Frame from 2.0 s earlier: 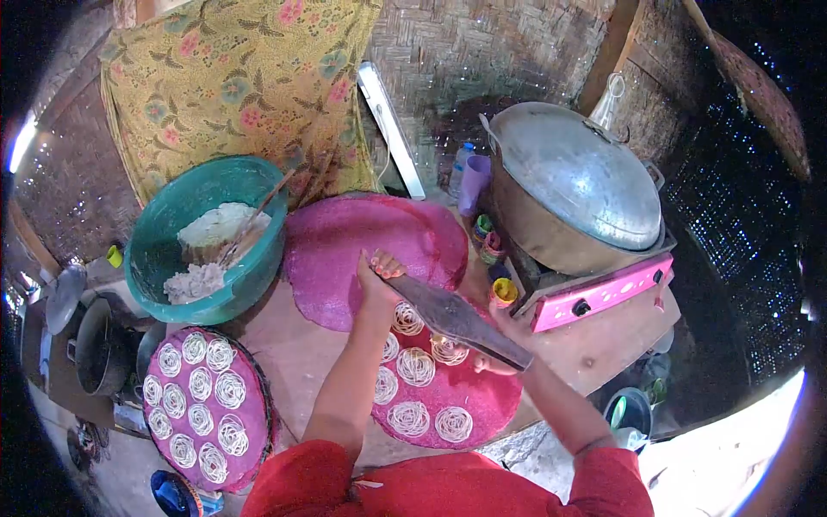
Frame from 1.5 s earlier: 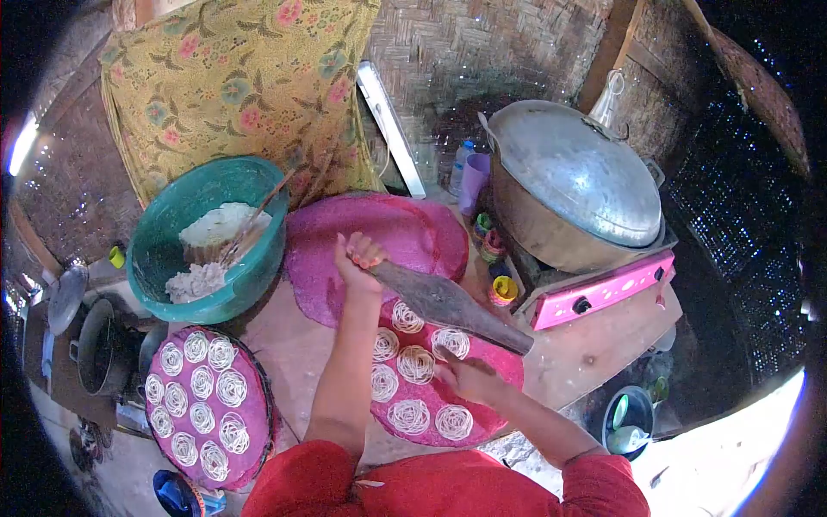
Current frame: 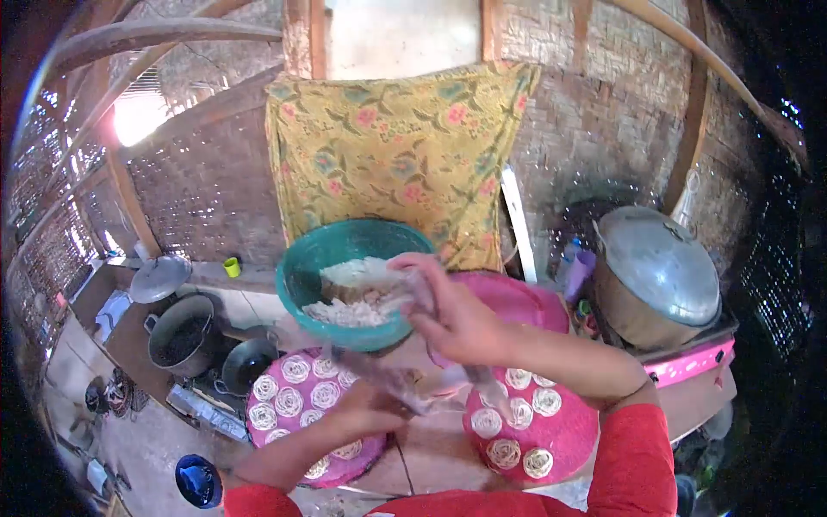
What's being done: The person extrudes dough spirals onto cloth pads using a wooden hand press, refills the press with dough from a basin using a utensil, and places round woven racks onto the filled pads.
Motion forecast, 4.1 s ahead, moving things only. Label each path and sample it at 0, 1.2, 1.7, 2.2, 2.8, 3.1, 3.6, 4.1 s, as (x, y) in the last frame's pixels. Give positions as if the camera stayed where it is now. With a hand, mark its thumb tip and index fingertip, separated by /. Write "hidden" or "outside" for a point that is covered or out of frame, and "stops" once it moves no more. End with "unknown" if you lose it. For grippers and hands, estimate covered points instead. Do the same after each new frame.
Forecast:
wooden dough press with brass nozzle: (420, 368) (317, 237) (334, 240) (352, 245) (349, 244) (343, 237) (344, 247) (333, 238)
wooden dough spatula: hidden (396, 280) (379, 296) (409, 240) (372, 221) (359, 238) (398, 225) (367, 221)
left hand: (418, 417)/(424, 393) (318, 226)/(311, 223) (326, 227)/(326, 232) (350, 236)/(345, 237) (364, 247)/(349, 235) (348, 232)/(340, 223) (354, 245)/(340, 234) (330, 230)/(332, 229)
right hand: (411, 313)/(395, 270) (405, 274)/(405, 275) (378, 299)/(384, 299) (413, 227)/(422, 234) (370, 223)/(378, 216) (373, 239)/(368, 226) (359, 237)/(359, 233) (374, 217)/(375, 211)

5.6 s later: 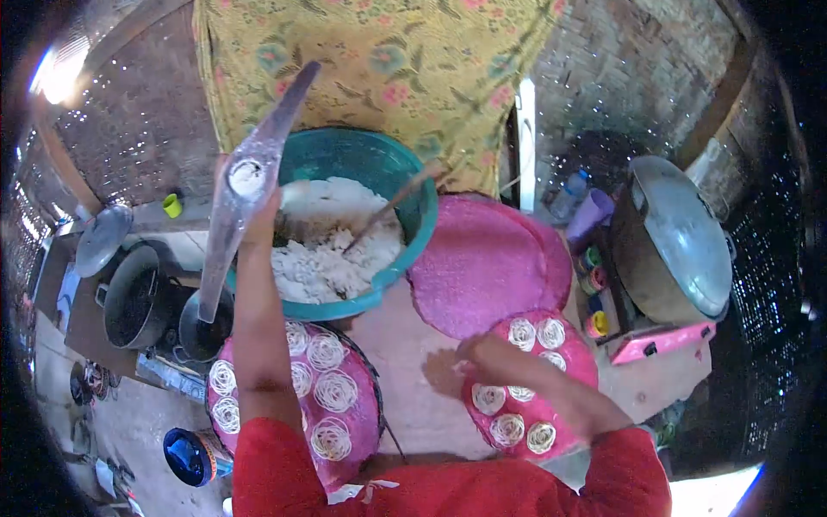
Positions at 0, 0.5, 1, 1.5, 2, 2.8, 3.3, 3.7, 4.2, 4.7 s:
wooden dough press with brass nozzle: (248, 178) (134, 375) (139, 487) (300, 503) (566, 450) (648, 423) (632, 392) (599, 377) (610, 377) (617, 382)
left hand: (263, 174)/(251, 153) (107, 385)/(89, 373) unknown
right hand: (463, 368)/(463, 363) (503, 387)/(506, 380) (518, 363)/(517, 357) (416, 458)/(376, 452) (667, 427)/(616, 414) (681, 456)/(634, 440) (669, 415)/(619, 431) (625, 405)/(607, 419) (639, 406)/(622, 420) (640, 415)/(626, 427)

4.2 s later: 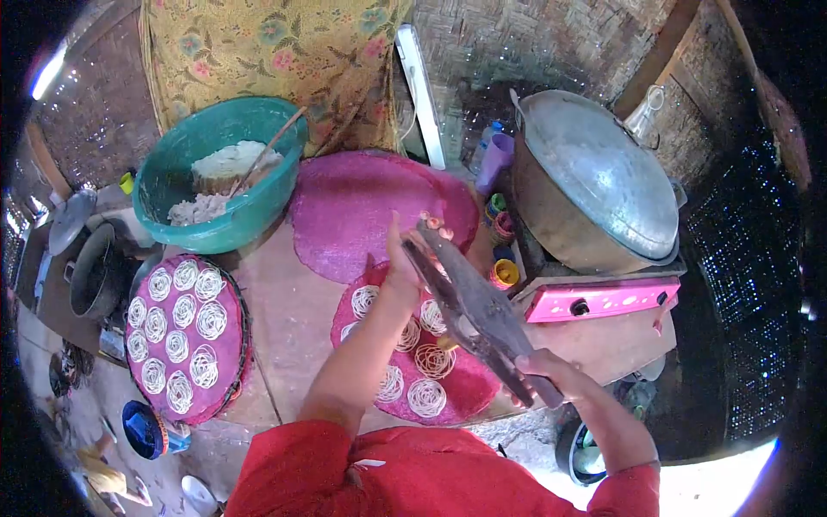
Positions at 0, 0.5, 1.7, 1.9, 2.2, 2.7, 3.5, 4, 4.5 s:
wooden dough press with brass nozzle: (478, 317) (495, 327) (510, 322) (465, 327) (288, 285) (199, 310) (231, 315) (562, 368) (520, 372)
left hand: (392, 211)/(426, 218) (432, 224)/(457, 237) (434, 374)/(443, 334) (435, 355)/(440, 310) (312, 322)/(303, 307) (216, 332)/(210, 320) (269, 343)/(254, 324) (555, 406)/(569, 276) (479, 262)/(505, 283)
right hand: (522, 359)/(509, 380) (532, 374)/(521, 392) (531, 390)/(521, 385) (506, 401)/(498, 390) (471, 340)/(473, 335) (457, 342)/(460, 333) (470, 359)/(468, 348) (608, 447)/(524, 423) (558, 390)/(519, 409)

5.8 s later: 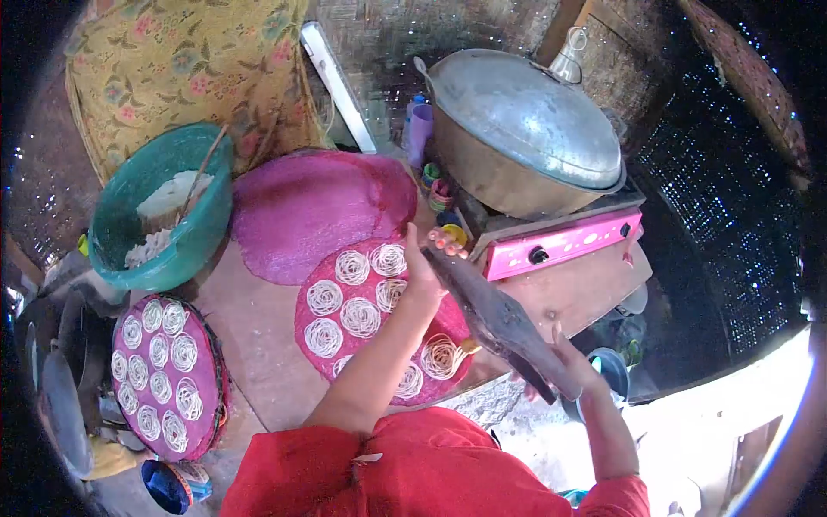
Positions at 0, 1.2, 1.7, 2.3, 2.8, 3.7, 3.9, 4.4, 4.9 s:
wooden dough press with brass nozzle: (499, 323) (271, 391) (276, 405) (469, 275) (462, 278) (482, 279) (477, 282) (454, 259) (442, 235)
left hand: (405, 222)/(429, 240) (75, 318)/(140, 390) (76, 331)/(148, 407) (373, 179)/(398, 198) (364, 203)/(387, 215) (388, 205)/(403, 223) (385, 212)/(397, 229) (351, 211)/(366, 224) (337, 158)/(361, 178)
right hand: (561, 323)/(520, 354) (455, 332)/(458, 330) (462, 345)/(461, 339) (523, 286)/(502, 323) (509, 288)/(513, 331) (539, 278)/(519, 318) (513, 280)/(478, 300) (467, 290)/(446, 304) (490, 240)/(477, 279)

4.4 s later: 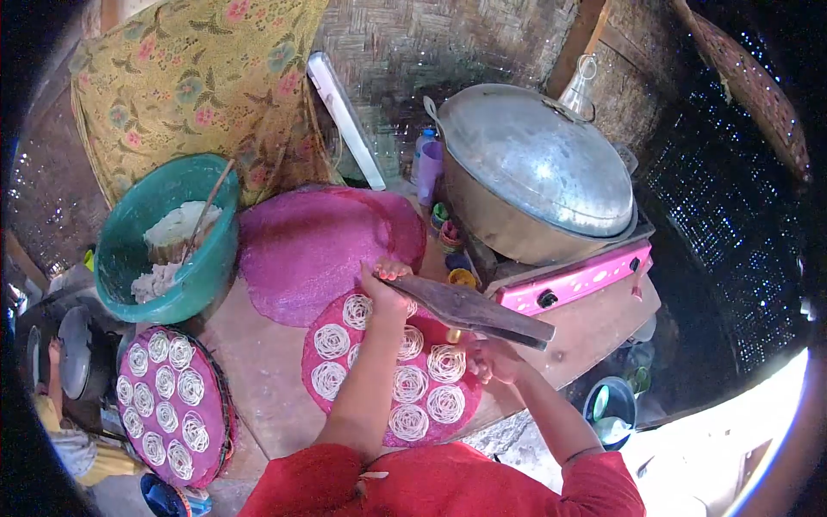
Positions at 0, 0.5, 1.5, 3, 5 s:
wooden dough press with brass nozzle: (463, 308) (455, 293) (444, 293) (431, 289) (550, 362)
left hand: (359, 257)/(374, 271) (344, 207)/(368, 230) (354, 227)/(371, 237) (323, 215)/(336, 236) (436, 497)/(428, 490)
right hand: (475, 338)/(453, 351) (499, 295)/(484, 333) (482, 297)/(498, 333) (438, 348)/(430, 338) (505, 405)/(502, 402)

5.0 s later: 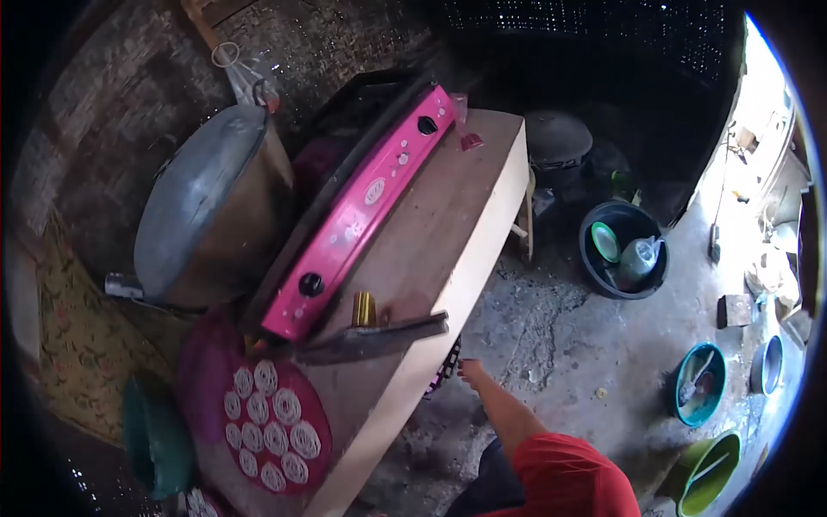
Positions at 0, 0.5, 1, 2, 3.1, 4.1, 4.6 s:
round woven lattice rack: (442, 364) hidden hidden (476, 417) (488, 217) hidden hidden

